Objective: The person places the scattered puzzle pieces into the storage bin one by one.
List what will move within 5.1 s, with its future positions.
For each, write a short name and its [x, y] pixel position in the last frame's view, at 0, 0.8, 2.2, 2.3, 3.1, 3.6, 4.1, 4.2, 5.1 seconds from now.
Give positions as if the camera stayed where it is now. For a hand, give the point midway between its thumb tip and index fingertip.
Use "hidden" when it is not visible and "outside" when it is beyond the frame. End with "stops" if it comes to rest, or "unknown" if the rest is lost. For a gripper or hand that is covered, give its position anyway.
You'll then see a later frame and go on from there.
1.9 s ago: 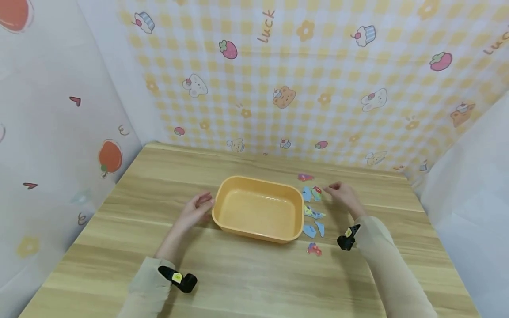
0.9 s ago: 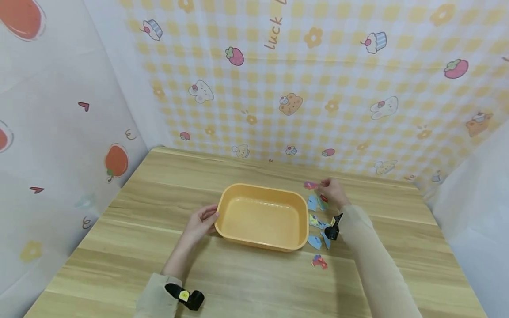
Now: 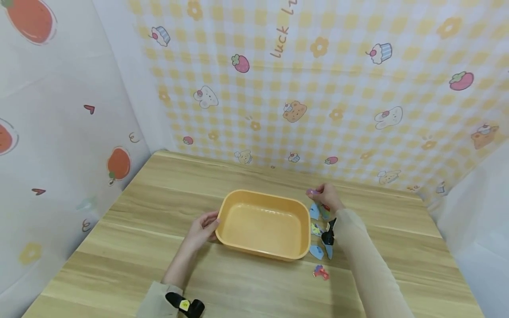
pink and purple puzzle piece: [313, 193] [319, 193] [311, 190] [310, 189] [277, 194] [259, 197] [247, 210] stops
right hand: [312, 194] [320, 197] [310, 195] [310, 195] [275, 199] [257, 200] [247, 209] stops

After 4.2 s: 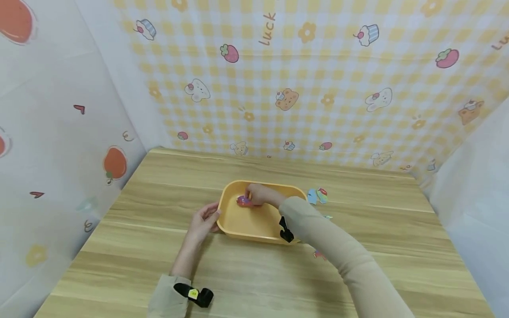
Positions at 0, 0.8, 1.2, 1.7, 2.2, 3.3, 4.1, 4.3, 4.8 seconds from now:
green and red puzzle piece: [322, 195] [322, 195] [322, 195] [322, 195] [322, 195] [321, 196] [330, 191] [332, 189] [333, 187]
right hand: [245, 202] [247, 200] [262, 194] [288, 186] [315, 186] [319, 195] [328, 186] [332, 185] [334, 186]

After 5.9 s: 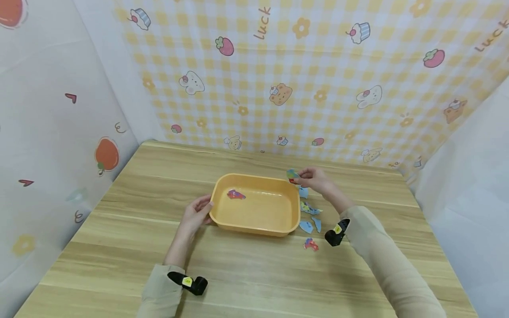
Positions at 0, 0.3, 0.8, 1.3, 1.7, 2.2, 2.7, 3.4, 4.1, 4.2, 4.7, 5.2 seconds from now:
green and red puzzle piece: [293, 176] [282, 178] [270, 183] [260, 190] [257, 196] stops
right hand: [293, 178] [282, 182] [270, 185] [261, 190] [257, 194] [259, 192] [279, 178] [300, 185] [301, 192] [300, 192] [303, 195] [302, 189]

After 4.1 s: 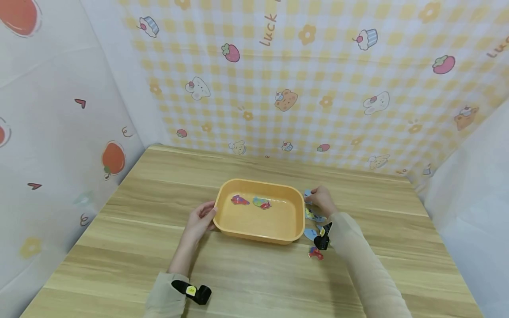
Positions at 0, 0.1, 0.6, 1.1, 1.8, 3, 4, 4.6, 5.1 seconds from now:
large light blue puzzle piece: [308, 195] [308, 195] [308, 195] [309, 194] [319, 194] [304, 184] [286, 189] [282, 198] [280, 208]
right hand: [306, 198] [305, 198] [308, 201] [307, 194] [318, 192] [303, 183] [285, 187] [281, 197] [278, 203]

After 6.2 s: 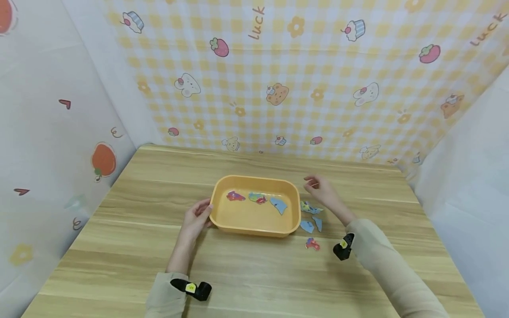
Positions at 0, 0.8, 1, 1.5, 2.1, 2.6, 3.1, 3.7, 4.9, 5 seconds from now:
blue and yellow puzzle piece: [310, 208] [308, 207] [307, 206] [309, 204] [310, 194] [303, 185] [283, 189] [259, 198] [238, 208] [239, 208]
right hand: [303, 183] [305, 207] [304, 209] [308, 208] [307, 199] [302, 190] [284, 190] [262, 196] [239, 207] [241, 205]

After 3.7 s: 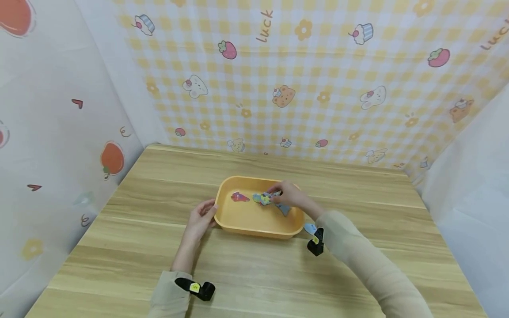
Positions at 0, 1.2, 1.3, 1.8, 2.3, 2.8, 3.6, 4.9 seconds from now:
blue and yellow puzzle piece: [264, 199] [243, 209] stops
small narrow blue puzzle piece: [323, 226] [323, 226] [323, 226] [323, 226] [323, 226] [323, 226] [322, 223] [308, 197]
right hand: [266, 197] [243, 207] [245, 206] [258, 200] [298, 185] [317, 213] [321, 228] [304, 198]

